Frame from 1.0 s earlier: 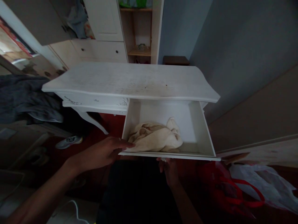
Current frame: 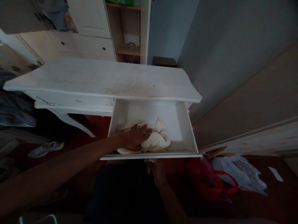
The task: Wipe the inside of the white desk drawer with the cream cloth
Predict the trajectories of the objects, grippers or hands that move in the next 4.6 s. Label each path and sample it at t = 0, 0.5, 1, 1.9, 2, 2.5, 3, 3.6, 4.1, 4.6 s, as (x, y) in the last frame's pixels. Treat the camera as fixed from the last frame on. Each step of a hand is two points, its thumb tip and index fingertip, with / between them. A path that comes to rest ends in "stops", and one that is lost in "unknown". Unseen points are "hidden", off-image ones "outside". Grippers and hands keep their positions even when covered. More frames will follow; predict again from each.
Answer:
cream cloth: (149, 138) (160, 132) (161, 132) (156, 118) (156, 118) (132, 120) (129, 128) (129, 133) (130, 142) (134, 143)
white desk drawer: (151, 129) (147, 130) (145, 130) (147, 131) (148, 131) (153, 132) stops
left hand: (139, 147)/(151, 137) (170, 148)/(175, 149) (174, 141)/(180, 146) (173, 119)/(177, 109) (172, 118)/(176, 109) (143, 114)/(146, 107) (131, 115)/(129, 109) (130, 115)/(130, 116) (138, 138)/(130, 134) (135, 151)/(137, 134)
right hand: (153, 156)/(147, 161) (151, 156)/(144, 161) (151, 155)/(151, 173) (148, 155)/(146, 153) (148, 155)/(147, 152) (149, 155)/(146, 153) (154, 156)/(148, 160) stops

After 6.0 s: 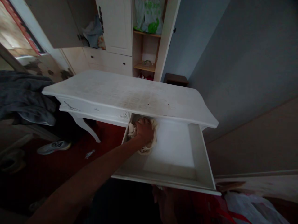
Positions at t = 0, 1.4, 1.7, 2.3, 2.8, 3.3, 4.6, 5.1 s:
cream cloth: (143, 135) (168, 136) (174, 137) (171, 153) (171, 154) (142, 147) (149, 146) (161, 146)
white desk drawer: (166, 154) (160, 152) (159, 151) (157, 149) (156, 147) (159, 148) stops
left hand: (154, 128)/(148, 121) (182, 128)/(181, 125) (188, 129)/(187, 127) (187, 160)/(188, 159) (184, 173)/(184, 177) (148, 167)/(148, 169) (167, 171)/(165, 163) (178, 159)/(175, 152)
right hand: (162, 179)/(157, 177) (158, 178)/(157, 172) (155, 178)/(154, 172) (162, 180)/(153, 181) (163, 180)/(153, 183) (162, 180)/(154, 183) (159, 183)/(155, 202) unknown

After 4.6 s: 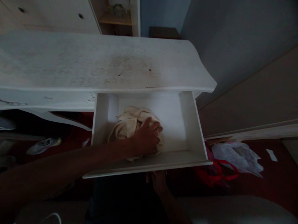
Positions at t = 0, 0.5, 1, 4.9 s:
cream cloth: (135, 129) (149, 126) (127, 127) (157, 125)
left hand: (158, 150)/(155, 143) (169, 136)/(165, 129) (139, 126)/(139, 116) (190, 143)/(190, 117)

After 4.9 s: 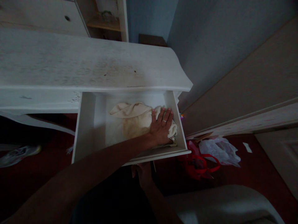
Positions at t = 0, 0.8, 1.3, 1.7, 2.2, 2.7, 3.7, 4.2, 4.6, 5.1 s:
cream cloth: (144, 123) (124, 108) (118, 109) (123, 110) (137, 108) (150, 117) (116, 126) (96, 132) (100, 118) (111, 121)
white desk drawer: hidden (131, 128) (131, 131) (133, 130) (128, 131) (127, 128) (136, 128) (138, 130) (140, 130) (141, 129)
left hand: (174, 138)/(173, 114) (146, 108)/(143, 91) (134, 108)/(140, 99) (149, 112)/(149, 100) (161, 107)/(163, 97) (175, 124)/(184, 113) unknown

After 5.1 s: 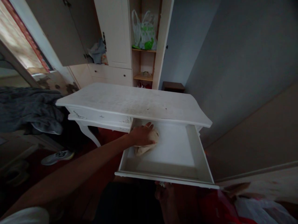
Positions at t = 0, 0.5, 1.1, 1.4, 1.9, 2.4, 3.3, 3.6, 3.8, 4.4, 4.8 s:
cream cloth: (147, 139) (148, 146) (164, 83) (159, 101) (150, 100) (150, 101) (149, 101) (149, 101) (149, 101) (147, 105) (141, 108)
white desk drawer: (166, 152) (165, 153) (165, 151) (165, 150) (164, 149) (165, 147) (163, 127) (162, 124) (163, 125) (158, 123) (158, 123)
left hand: (154, 144)/(154, 127) (149, 152)/(150, 136) (160, 93)/(159, 78) (155, 108)/(151, 93) (148, 107)/(138, 96) (147, 106)/(138, 97) (147, 107)/(137, 99) (147, 108)/(138, 99) (147, 108)/(137, 99) (137, 106)/(143, 102) (133, 102)/(134, 99)
right hand: (165, 178)/(161, 177) (162, 177)/(161, 171) (165, 178)/(159, 180) (166, 181)/(158, 181) (168, 184)/(158, 183) (170, 177)/(159, 179) (165, 131)/(159, 135) (165, 123)/(160, 128) (165, 122)/(159, 127) (147, 103)/(157, 90) (140, 115)/(143, 107)

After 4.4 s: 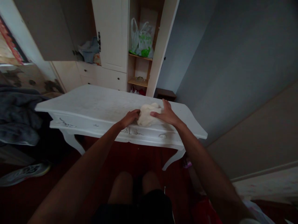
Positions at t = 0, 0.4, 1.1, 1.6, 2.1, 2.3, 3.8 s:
cream cloth: (149, 115) (142, 118) (134, 142) (159, 148) (182, 143) (167, 143) (186, 103)
left hand: (139, 116)/(144, 112) (135, 112)/(136, 108) (135, 113)/(136, 112) (136, 115)/(138, 114) stops
right hand: (151, 114)/(159, 101) (141, 125)/(144, 116) (140, 141)/(135, 137) (164, 150)/(159, 146) (183, 146)/(186, 137) (169, 145)/(172, 137) (187, 111)/(191, 102)

